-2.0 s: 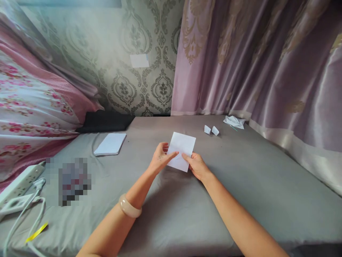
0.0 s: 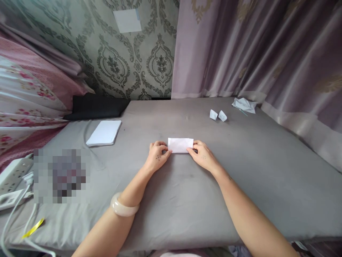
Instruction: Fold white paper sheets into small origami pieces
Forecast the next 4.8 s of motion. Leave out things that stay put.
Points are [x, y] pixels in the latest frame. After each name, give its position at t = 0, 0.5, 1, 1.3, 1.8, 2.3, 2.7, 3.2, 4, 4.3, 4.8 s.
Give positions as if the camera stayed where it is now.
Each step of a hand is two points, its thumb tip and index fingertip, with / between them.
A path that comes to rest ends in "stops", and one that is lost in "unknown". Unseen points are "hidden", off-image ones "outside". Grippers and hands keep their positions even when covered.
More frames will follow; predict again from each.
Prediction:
white paper sheet: [181, 145] [179, 143] [179, 145] [180, 145] [186, 146] [192, 155] [194, 154] [177, 140] [178, 147] stops
left hand: [171, 150]/[170, 153] [171, 148]/[169, 153] [170, 148]/[170, 142] [179, 154]/[177, 152] [180, 147]/[180, 148] [186, 154]/[185, 159] [177, 151]/[179, 146] [166, 147]/[175, 140] [171, 154]/[176, 154] [175, 157]/[176, 158] [173, 149]/[172, 154]
right hand: [188, 148]/[187, 152] [189, 145]/[191, 152] [188, 146]/[191, 147] [187, 153]/[186, 149] [194, 141]/[191, 138] [188, 143]/[188, 144] [190, 143]/[191, 143] [194, 147]/[191, 132] [191, 155]/[179, 150] [185, 160]/[181, 157] [185, 148]/[185, 154]

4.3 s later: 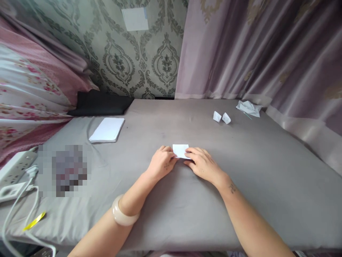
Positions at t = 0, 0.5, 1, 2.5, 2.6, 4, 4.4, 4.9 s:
left hand: [177, 157]/[178, 159] [175, 149]/[173, 155] [175, 149]/[173, 155] [174, 147]/[174, 154] [174, 147]/[174, 154] [174, 150]/[177, 148] stops
right hand: [187, 161]/[183, 157] [187, 149]/[187, 155] [187, 149]/[189, 157] [187, 148]/[190, 155] [188, 148]/[190, 155] [185, 159]/[179, 153] [179, 162]/[176, 151] [179, 165]/[176, 156]

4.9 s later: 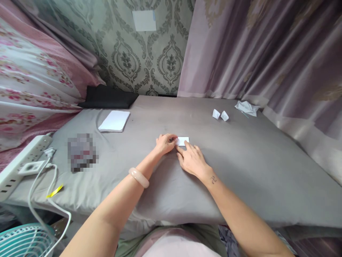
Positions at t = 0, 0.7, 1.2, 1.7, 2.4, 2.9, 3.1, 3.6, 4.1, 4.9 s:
white paper sheet: [182, 141] [181, 141] [182, 141] [181, 141] [182, 140] [182, 141] [181, 139] [175, 133] [174, 137] [173, 135]
left hand: [176, 141]/[178, 139] [175, 145]/[178, 138] [173, 145]/[177, 138] [172, 146]/[177, 138] [173, 142]/[173, 137] [173, 138]/[176, 139] [175, 137]/[177, 137] [174, 135]/[172, 138] [170, 134]/[170, 134] [169, 145]/[172, 145]
right hand: [179, 153]/[177, 146] [177, 151]/[177, 144] [187, 151]/[188, 144] [188, 149]/[188, 146] [183, 144]/[183, 133] [186, 139]/[183, 139] [187, 138]/[184, 140] [187, 141]/[180, 137] [181, 142]/[176, 141] [179, 142]/[177, 145]

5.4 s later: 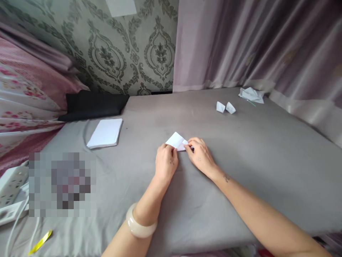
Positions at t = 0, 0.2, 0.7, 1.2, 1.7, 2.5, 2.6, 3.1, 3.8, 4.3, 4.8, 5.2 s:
left hand: [174, 150]/[176, 153] [175, 149]/[176, 152] [175, 149]/[176, 153] [176, 149]/[175, 152] [176, 149]/[175, 152] [172, 151]/[165, 145] [170, 152]/[164, 146] [169, 145]/[168, 137] [171, 157]/[173, 154] [176, 158]/[179, 152] [169, 160]/[180, 148] [173, 153]/[183, 149]
right hand: [186, 145]/[186, 149] [185, 145]/[187, 149] [186, 145]/[187, 148] [186, 145]/[188, 148] [186, 145]/[187, 147] [175, 162]/[177, 149] [175, 162]/[177, 149] [174, 159]/[178, 146] [186, 156]/[181, 151] [186, 150]/[181, 142] [187, 156]/[183, 150] [189, 156]/[183, 153]

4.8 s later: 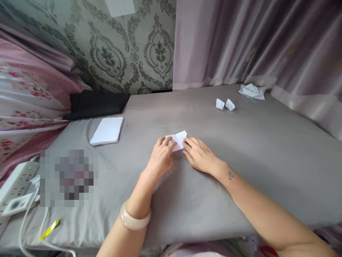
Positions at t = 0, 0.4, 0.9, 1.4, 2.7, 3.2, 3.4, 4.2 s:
left hand: [168, 155]/[178, 144] [171, 149]/[182, 145] [178, 145]/[179, 147] [178, 142]/[177, 144] [176, 141]/[174, 143] [175, 140]/[174, 143] [176, 140]/[174, 143] [187, 159]/[184, 146]
right hand: [185, 151]/[181, 146] [187, 151]/[181, 149] [191, 152]/[182, 151] [193, 151]/[182, 151] [191, 148]/[181, 151] [191, 149]/[182, 154] [191, 150]/[183, 154] [188, 153]/[177, 145]

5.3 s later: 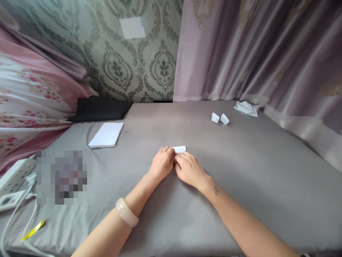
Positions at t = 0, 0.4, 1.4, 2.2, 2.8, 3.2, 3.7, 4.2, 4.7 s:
left hand: [172, 155]/[176, 156] [175, 156]/[176, 159] [174, 156]/[173, 147] [169, 151]/[170, 152] [168, 150]/[169, 153] [166, 153]/[169, 155] [167, 160]/[169, 161] [166, 161]/[166, 163] [170, 151]/[166, 147]
right hand: [178, 163]/[175, 165] [182, 151]/[179, 150] [183, 151]/[179, 148] [179, 150]/[177, 151] [182, 151]/[177, 153] [183, 154]/[176, 154] [176, 158]/[175, 154] [176, 159]/[175, 151] [183, 150]/[184, 152]

